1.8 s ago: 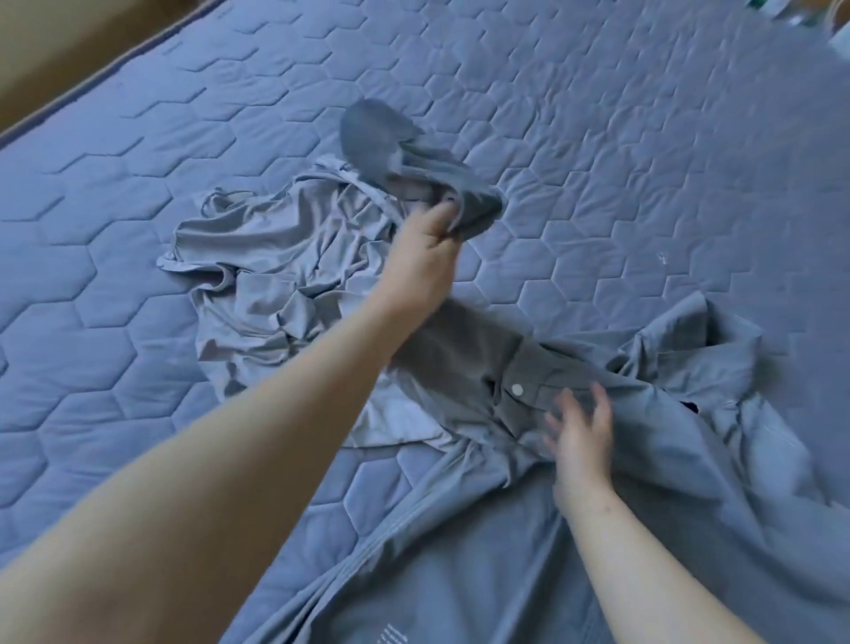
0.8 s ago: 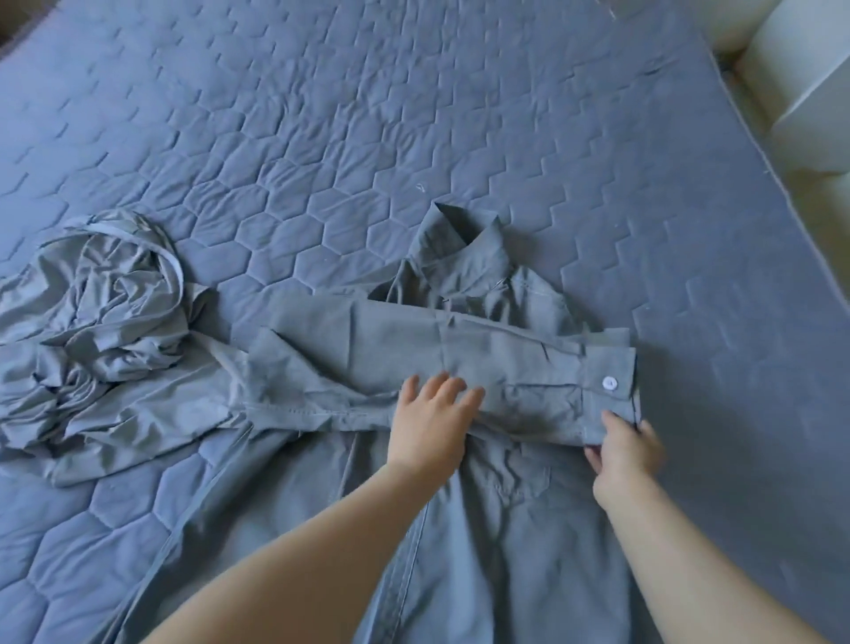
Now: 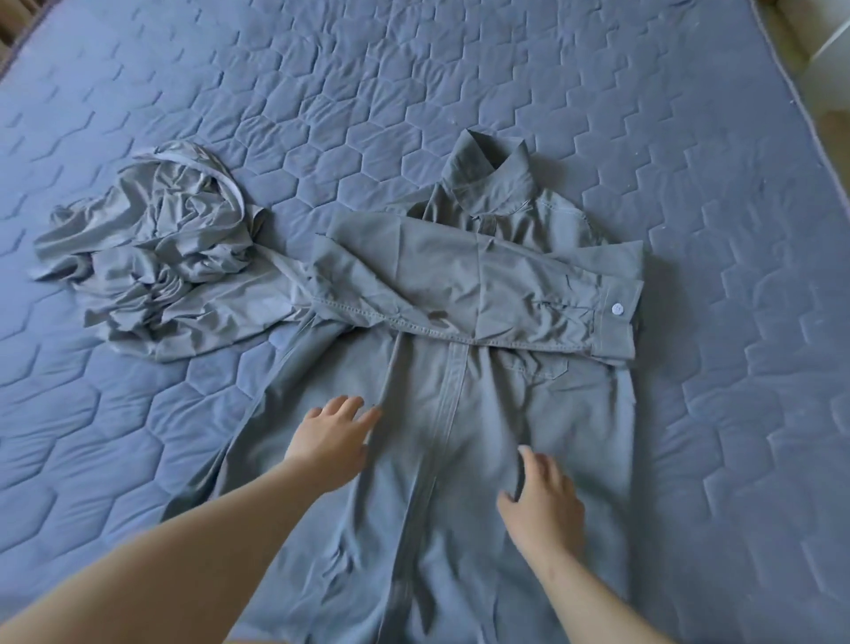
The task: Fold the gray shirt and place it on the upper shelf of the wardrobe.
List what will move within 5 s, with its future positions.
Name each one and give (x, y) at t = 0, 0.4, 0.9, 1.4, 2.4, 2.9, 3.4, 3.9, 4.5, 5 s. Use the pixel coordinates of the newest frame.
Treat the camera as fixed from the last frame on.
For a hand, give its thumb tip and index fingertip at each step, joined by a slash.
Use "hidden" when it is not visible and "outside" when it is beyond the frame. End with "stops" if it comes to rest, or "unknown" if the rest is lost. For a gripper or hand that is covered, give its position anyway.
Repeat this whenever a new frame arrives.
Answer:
gray collared shirt: (458, 385) (440, 402) (435, 407) (445, 403) (463, 336) (513, 229) (510, 249) (500, 359) (498, 400) (470, 396)
left hand: (371, 439)/(384, 400) outside/(358, 559) (344, 584)/(356, 545) (266, 526)/(243, 553) (385, 351)/(384, 354) (471, 179)/(454, 181) (406, 294)/(419, 289) (398, 444)/(395, 441) (377, 364)/(373, 348) (338, 384)/(295, 405)
right hand: (498, 485)/(519, 438) outside/(415, 560) (437, 624)/(428, 564) (524, 600)/(617, 609) (523, 406)/(525, 408) (583, 181)/(587, 199) (509, 329)/(502, 289) (529, 443)/(514, 448) (454, 504)/(460, 492) (447, 429)/(453, 452)

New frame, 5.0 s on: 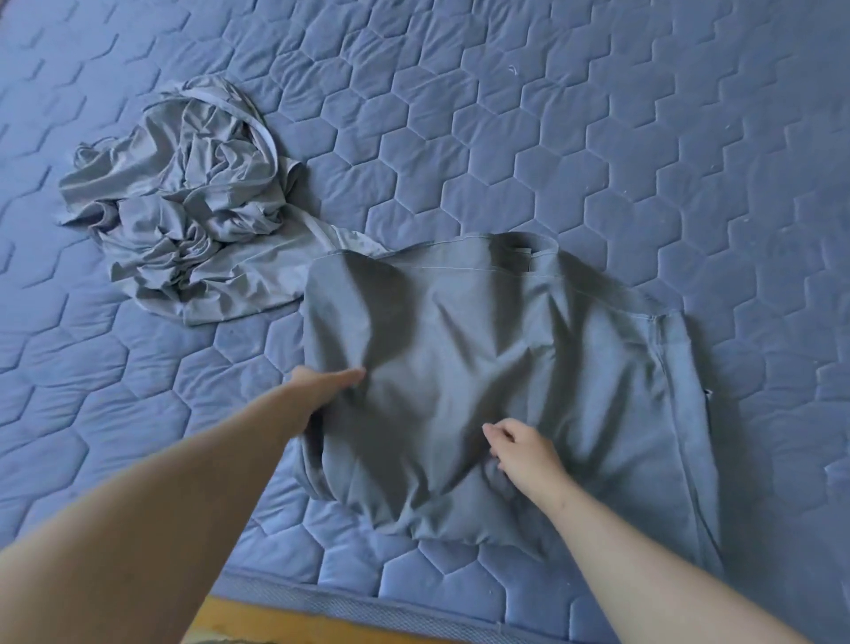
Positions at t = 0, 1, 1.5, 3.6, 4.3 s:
gray collared shirt: (511, 392) (488, 411) (490, 411) (512, 474) (646, 312)
left hand: (373, 366)/(325, 379) (288, 481)/(276, 490) (340, 459)/(336, 404) (479, 458)/(474, 450) (567, 245)/(561, 256)
right hand: (483, 423)/(489, 449) (429, 473)/(433, 490) (463, 467)/(481, 428) (475, 524)/(471, 531) outside/(837, 382)

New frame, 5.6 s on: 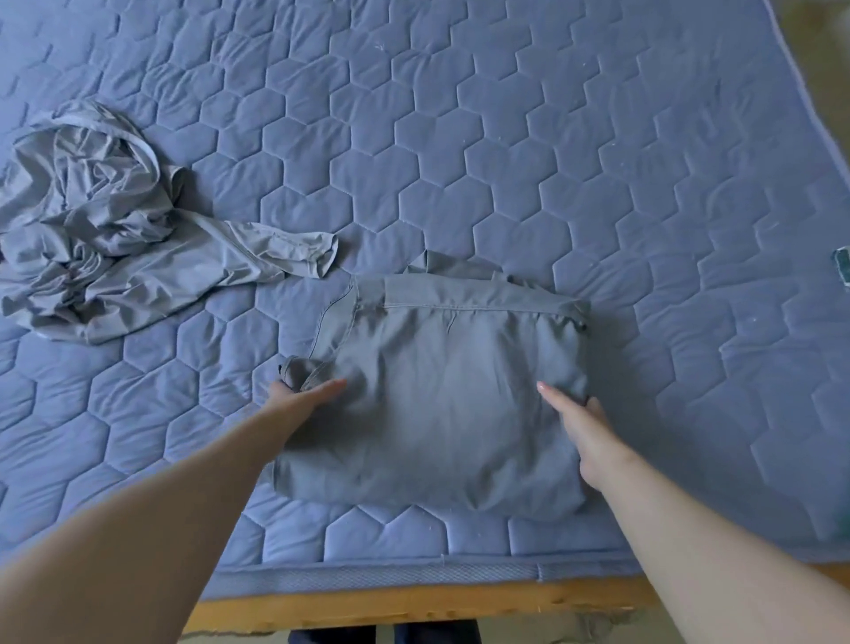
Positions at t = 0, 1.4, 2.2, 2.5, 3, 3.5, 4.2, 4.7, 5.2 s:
gray collared shirt: (438, 398) outside hidden hidden hidden outside outside outside outside
left hand: (347, 376)/(311, 383) outside unknown

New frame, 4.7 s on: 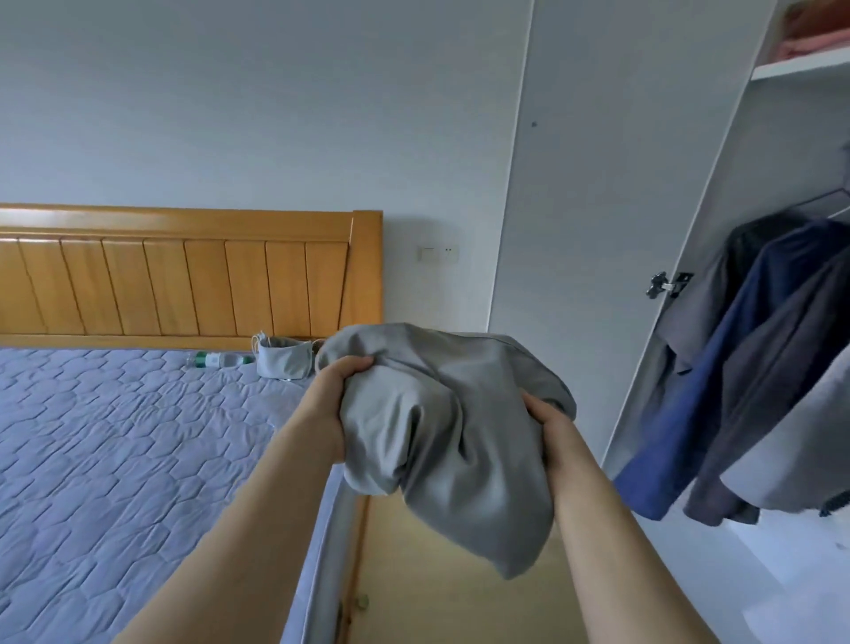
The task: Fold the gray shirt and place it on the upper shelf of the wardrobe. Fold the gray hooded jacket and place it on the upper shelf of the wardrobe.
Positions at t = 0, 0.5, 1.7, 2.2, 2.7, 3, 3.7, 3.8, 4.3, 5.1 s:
gray collared shirt: (449, 432) (614, 273) outside outside outside outside hidden hidden hidden hidden
left hand: (382, 364)/(386, 377) (565, 221)/(576, 238) outside unknown
right hand: (507, 390)/(486, 404) (677, 233)/(656, 242) outside unknown

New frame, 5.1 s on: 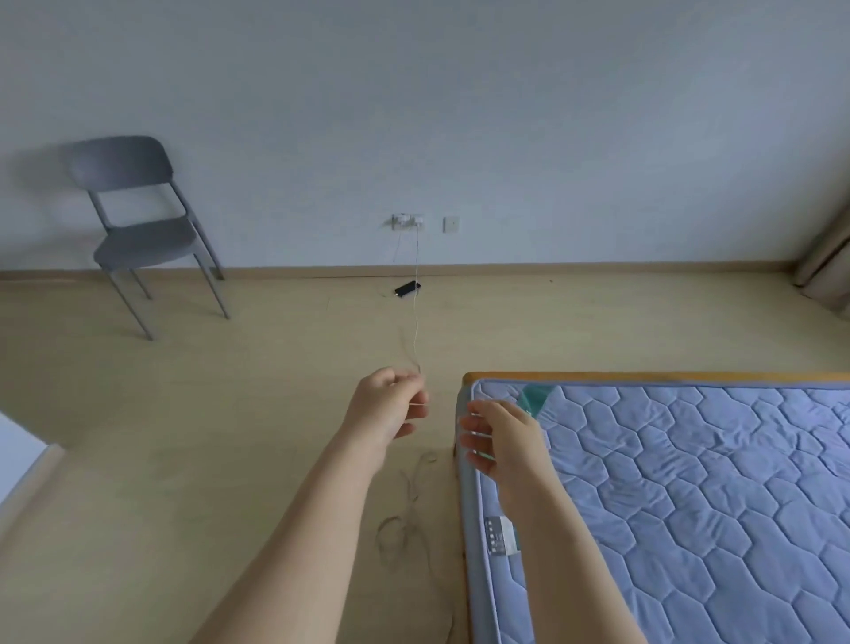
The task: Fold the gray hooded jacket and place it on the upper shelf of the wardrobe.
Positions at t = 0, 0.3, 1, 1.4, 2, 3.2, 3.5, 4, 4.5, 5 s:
left hand: (421, 376)/(426, 380) (429, 301)/(430, 302) (449, 179)/(451, 178) (532, 142)/(535, 144) (687, 151)/(687, 150) outside outside outside outside outside
right hand: (469, 405)/(465, 408) (460, 321)/(454, 317) (466, 191)/(463, 189) (545, 151)/(542, 150) (693, 160)/(690, 159) outside outside outside outside outside

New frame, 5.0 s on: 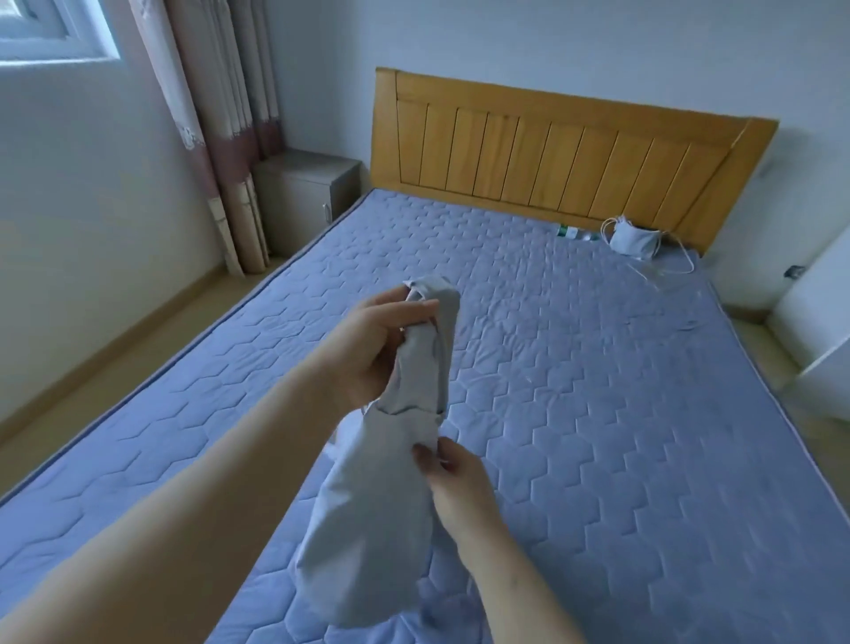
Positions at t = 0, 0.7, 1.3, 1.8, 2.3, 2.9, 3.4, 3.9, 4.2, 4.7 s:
light gray hooded jacket: (379, 478) (462, 468) (439, 363) (443, 440) (490, 435) (443, 392) (400, 433) (442, 390) (445, 385) (448, 419)
left hand: (437, 313)/(444, 308) (473, 358)/(483, 361) (520, 92)/(535, 60) (495, 326)/(489, 323) (478, 381)/(474, 385) (481, 83)/(507, 99) (340, 247)/(331, 262) (434, 241)/(447, 245) (444, 152)/(464, 161) (398, 207)/(388, 235)
right hand: (408, 442)/(413, 468) (600, 288)/(576, 281) (401, 404)/(462, 349) (525, 279)/(497, 275) (610, 250)/(612, 233) (509, 328)/(554, 299) (565, 274)/(545, 271) (519, 244)/(525, 216) (472, 294)/(487, 328) (507, 253)/(523, 286)

